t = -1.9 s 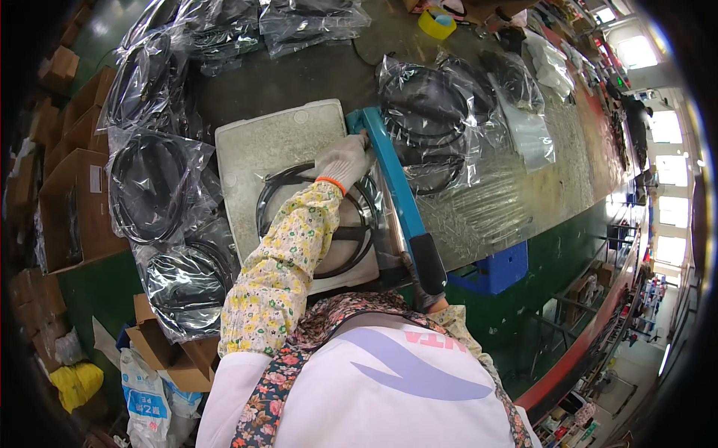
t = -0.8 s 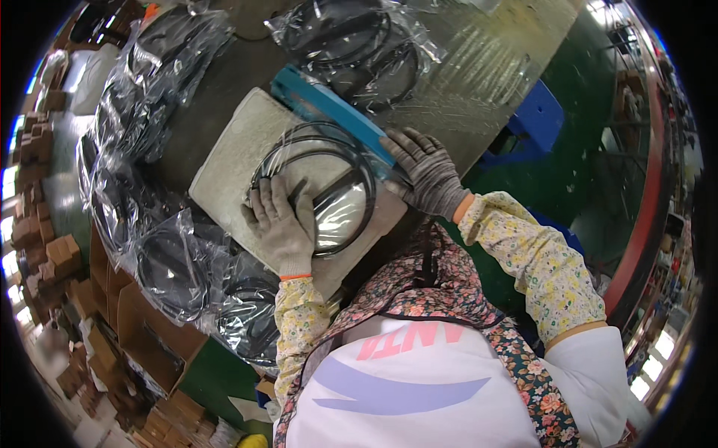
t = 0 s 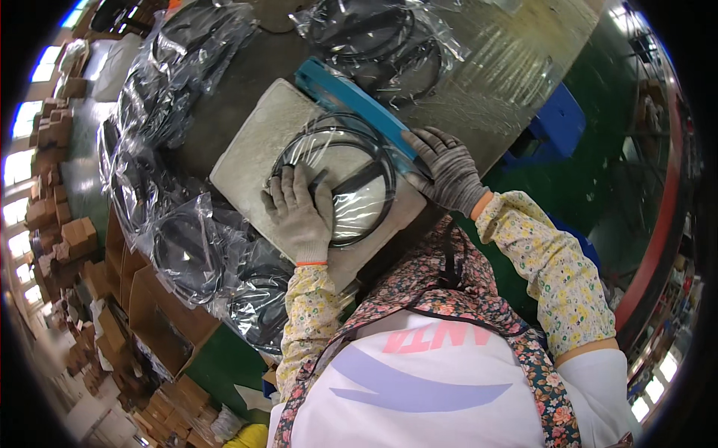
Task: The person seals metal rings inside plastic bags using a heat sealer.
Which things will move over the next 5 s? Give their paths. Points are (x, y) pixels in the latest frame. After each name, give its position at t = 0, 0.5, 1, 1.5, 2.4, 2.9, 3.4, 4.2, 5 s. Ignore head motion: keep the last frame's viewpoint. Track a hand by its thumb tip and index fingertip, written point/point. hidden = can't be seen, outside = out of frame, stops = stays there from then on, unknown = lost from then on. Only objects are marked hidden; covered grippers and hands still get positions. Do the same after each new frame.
clear bag with coiled black cable: (333, 179) (335, 181) (317, 252) (266, 329) (268, 311) (277, 301) (264, 320) stops
clear bag with coiled black cable: (359, 25) (359, 25) (359, 25) (359, 25) (359, 25) (359, 25) (359, 25) (365, 20) (282, 172)
teal heat sealer: (362, 115) (364, 121) (377, 121) stops
left hand: (325, 186)/(299, 167) (311, 157)/(280, 143) (301, 252)/(292, 254) (301, 332)/(298, 331) (271, 311)/(246, 302) (262, 314)/(238, 307) (282, 302)/(259, 303) (352, 273)/(326, 270) (250, 250)/(230, 218)
right hand: (413, 177)/(409, 132) (418, 168)/(409, 128) (463, 198)/(446, 185) (270, 287)/(240, 261) (302, 326)/(262, 303) (312, 320)/(289, 313) (467, 92)/(456, 85) (432, 42)/(430, 48) unknown

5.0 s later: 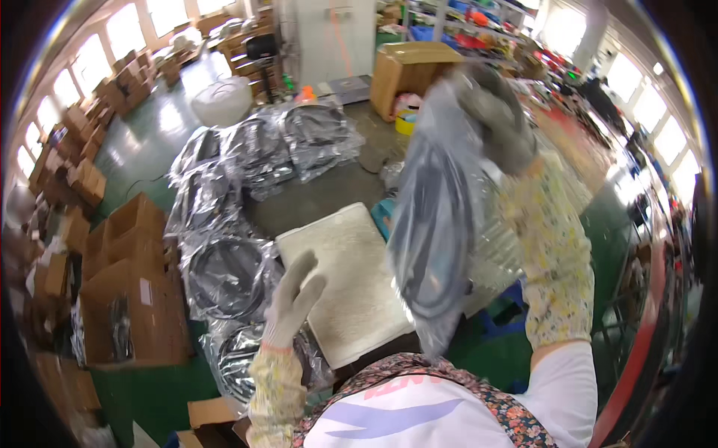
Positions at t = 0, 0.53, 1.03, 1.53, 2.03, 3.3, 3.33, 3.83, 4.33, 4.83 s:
clear bag with coiled black cable: (435, 218) (356, 305) (359, 296) (376, 295) (372, 291) (369, 289) (369, 288) (368, 291) (370, 292) (267, 358)
teal heat sealer: (385, 218) (385, 218) (385, 218) (385, 218) (412, 234) (427, 238) (426, 237) (406, 248) (426, 258) (426, 258)
left hand: (319, 285)/(308, 261) (312, 291)/(318, 287) (391, 236)/(389, 242) (396, 234)/(385, 238) (393, 237)/(380, 224) (354, 296)/(345, 273) (353, 296)/(344, 274) (363, 302)/(349, 279) (368, 397)/(344, 396) (246, 401)/(224, 404)
right hand: (453, 101)/(454, 100) (439, 321)/(450, 301) (428, 322)/(431, 324) (474, 267)/(472, 246) (429, 301)/(433, 271) (421, 302)/(428, 272) (420, 302)/(428, 272) (405, 297)/(403, 256) (357, 268)/(347, 254) (253, 325)/(244, 308)

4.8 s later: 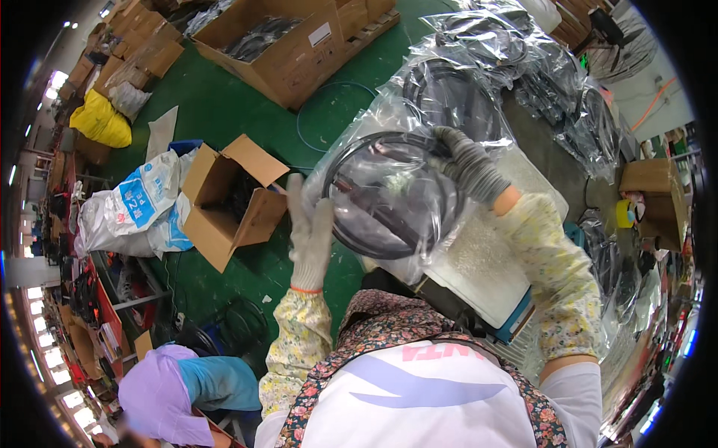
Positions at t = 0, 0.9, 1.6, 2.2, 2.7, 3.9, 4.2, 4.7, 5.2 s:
clear bag with coiled black cable: (390, 195) (371, 210) (354, 176) (377, 185) (373, 178) stops
clear bag with coiled black cable: (572, 280) (572, 280) (572, 280) (581, 288) (619, 319) (493, 282) (494, 279) (492, 287) (470, 243)
left hand: (328, 203)/(298, 178) (388, 172)/(393, 127) (400, 180)/(385, 142) (468, 228)/(467, 196) (521, 260)/(543, 233) (481, 241)/(484, 232) (474, 229)/(484, 223) (504, 207)/(505, 205) (543, 249)/(538, 242)
right hand: (426, 164)/(428, 142) (363, 232)/(390, 176) (540, 348)/(546, 341) (591, 319)/(594, 311) (679, 328)/(687, 298) (532, 348)/(547, 348) (533, 352)/(548, 350) (509, 369)/(525, 368) (485, 323)/(485, 320)

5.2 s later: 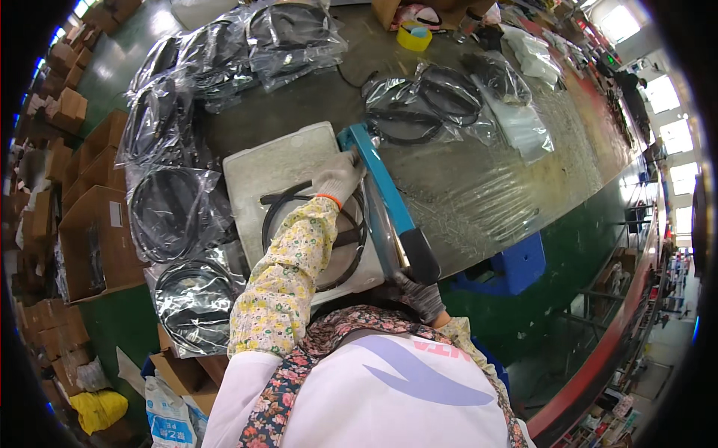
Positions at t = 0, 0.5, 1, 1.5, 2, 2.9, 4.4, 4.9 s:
clear bag with coiled black cable: (316, 235) (326, 233) (329, 226) (323, 227) (322, 227) (319, 221) (230, 300) (220, 290)
teal heat sealer: (387, 202) (381, 188) (379, 186) (376, 185) (376, 184) (389, 202) stops
left hand: (368, 167)/(361, 164) (363, 159)/(353, 165) (351, 185)/(338, 152) (326, 227)/(308, 193) (326, 225)/(308, 192) (309, 186)/(299, 167) (201, 286)/(179, 267) (183, 292)/(162, 275)
right hand: (394, 275)/(395, 270) (402, 259)/(399, 218) (390, 254)/(400, 222) (386, 258)/(396, 225) (386, 257)/(395, 223) (425, 252)/(440, 226) (223, 317)/(200, 282) (220, 315)/(202, 296)

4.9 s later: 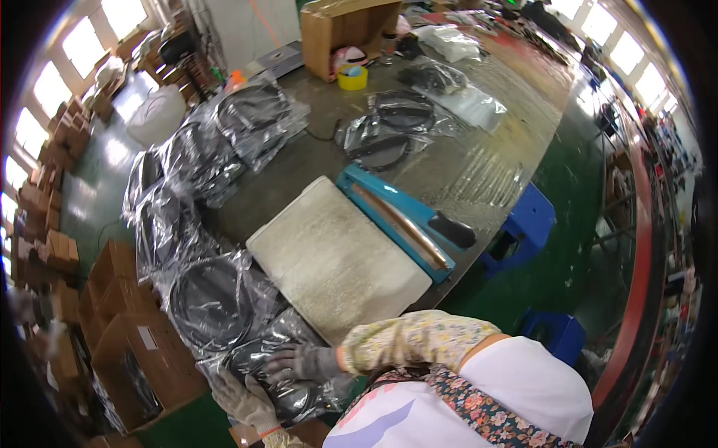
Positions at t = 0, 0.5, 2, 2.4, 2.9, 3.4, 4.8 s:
clear bag with coiled black cable: (280, 370) (274, 372) (264, 383) stops
clear bag with coiled black cable: (404, 111) (404, 111) (372, 232) (367, 287) (349, 283) (363, 281) (353, 268)
teal heat sealer: (402, 218) (402, 218) (402, 218) (402, 218) (402, 218) (402, 218) (383, 213)
left hand: (249, 380)/(221, 371) (304, 338)/(261, 334) (320, 279)/(297, 258) (305, 309)/(305, 294) (356, 204)/(351, 211) (361, 199)/(355, 207) (350, 263)/(324, 245)
right hand: (294, 387)/(269, 375) (463, 172)/(458, 173) (463, 142)/(459, 127) (449, 277)/(458, 260) (436, 290)/(434, 285) (451, 237)/(437, 201) (422, 263)/(415, 231)

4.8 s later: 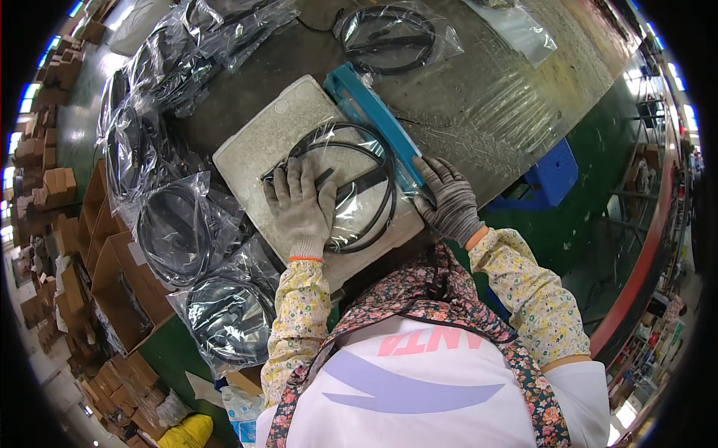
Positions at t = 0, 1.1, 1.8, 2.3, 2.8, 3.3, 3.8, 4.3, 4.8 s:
clear bag with coiled black cable: (340, 187) (337, 188) (228, 305) (244, 311) (217, 351) (240, 319) (248, 324) (241, 310) (234, 314)
teal heat sealer: (381, 132) (389, 135) (396, 135) stops
left hand: (334, 185)/(306, 160) (308, 149)/(286, 129) (246, 360)/(234, 350) (269, 345)/(268, 337) (244, 400)/(229, 373) (251, 352)/(235, 346) (227, 309)/(197, 301) (219, 312)/(190, 302) (214, 318)/(185, 318)
right hand: (421, 199)/(420, 159) (418, 200)/(415, 162) (286, 266)/(258, 214) (255, 278)/(235, 237) (261, 345)/(236, 353) (303, 314)/(285, 320) (255, 322)/(217, 289) (244, 320)/(212, 297) (482, 191)/(470, 185)

